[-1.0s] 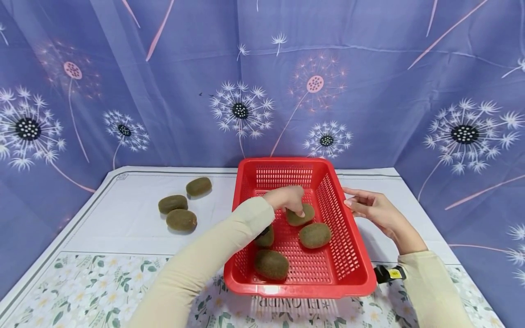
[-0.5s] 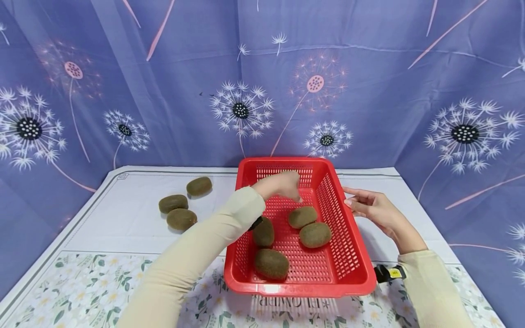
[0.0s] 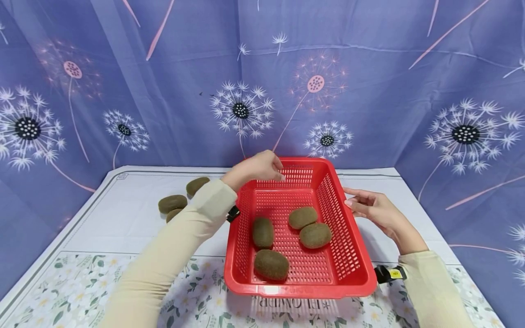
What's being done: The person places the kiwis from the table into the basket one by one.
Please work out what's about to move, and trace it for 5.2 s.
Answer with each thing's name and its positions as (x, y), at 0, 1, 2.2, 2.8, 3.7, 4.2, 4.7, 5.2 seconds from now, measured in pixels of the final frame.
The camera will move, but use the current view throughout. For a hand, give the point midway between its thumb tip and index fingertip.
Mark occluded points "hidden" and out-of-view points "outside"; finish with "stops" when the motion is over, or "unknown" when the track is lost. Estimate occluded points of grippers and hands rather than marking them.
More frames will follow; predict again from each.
brown kiwi: (198, 186) (198, 186) (201, 185) (201, 184) (205, 178) (215, 167) (234, 158) (259, 152)
left hand: (286, 174) (215, 167) (200, 186) (199, 185) (209, 175) (220, 164) (239, 153) (264, 148)

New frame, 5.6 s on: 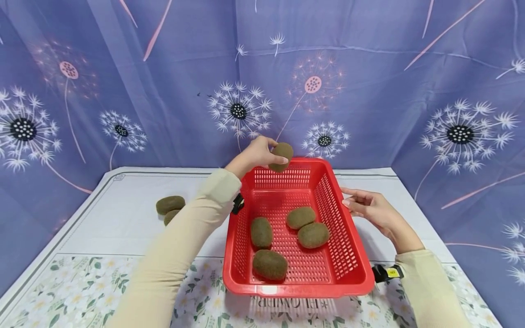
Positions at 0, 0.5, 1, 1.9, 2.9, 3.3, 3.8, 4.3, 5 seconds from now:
brown kiwi: (281, 157) (293, 172) (290, 188) (293, 201) stops
left hand: (285, 154) (298, 170) (296, 185) (299, 196) (285, 172) (258, 162) (214, 172) (182, 189) (169, 201)

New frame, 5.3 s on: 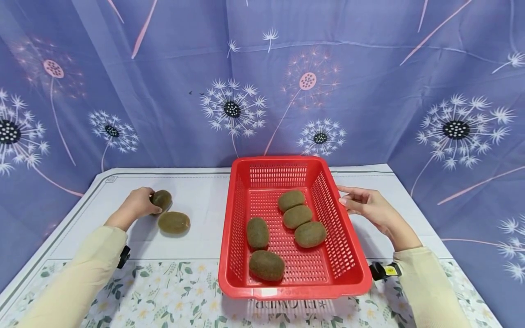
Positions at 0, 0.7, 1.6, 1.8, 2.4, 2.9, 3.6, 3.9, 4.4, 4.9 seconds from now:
brown kiwi: (160, 202) (162, 200) (191, 176) (199, 171) (229, 159) (257, 154) (286, 166) (286, 173) (281, 185) (275, 189)
left hand: (161, 203) (163, 199) (193, 175) (201, 171) (232, 159) (260, 155) (287, 168) (287, 175) (283, 183) (278, 188)

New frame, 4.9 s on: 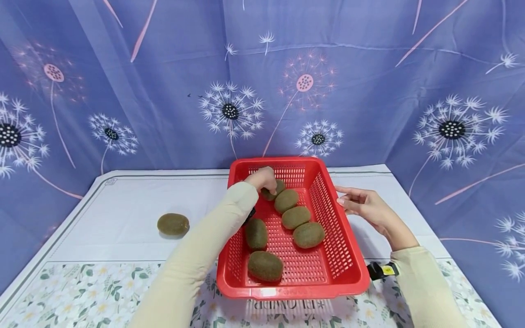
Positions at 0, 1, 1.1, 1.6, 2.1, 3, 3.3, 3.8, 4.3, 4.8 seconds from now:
brown kiwi: (173, 224) (173, 224) (173, 224) (173, 224) (173, 224) (174, 224) (180, 219) (193, 201) (212, 186) (238, 181)
left hand: (276, 189) (261, 167) (255, 163) (211, 173) (184, 209) (177, 225) (182, 221) (196, 203) (214, 187) (241, 183)

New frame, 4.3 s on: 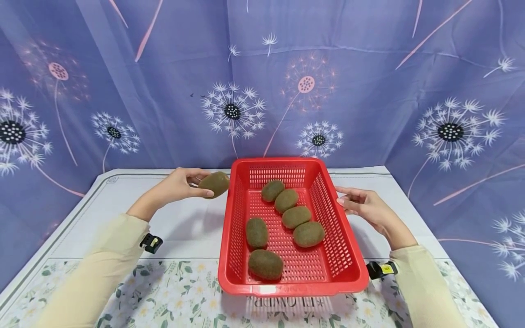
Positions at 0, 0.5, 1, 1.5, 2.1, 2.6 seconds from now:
brown kiwi: (214, 185) (240, 180) (259, 188) (265, 195) (262, 203) (261, 206)
left hand: (216, 186) (243, 182) (263, 190) (268, 198) (265, 204) (261, 210)

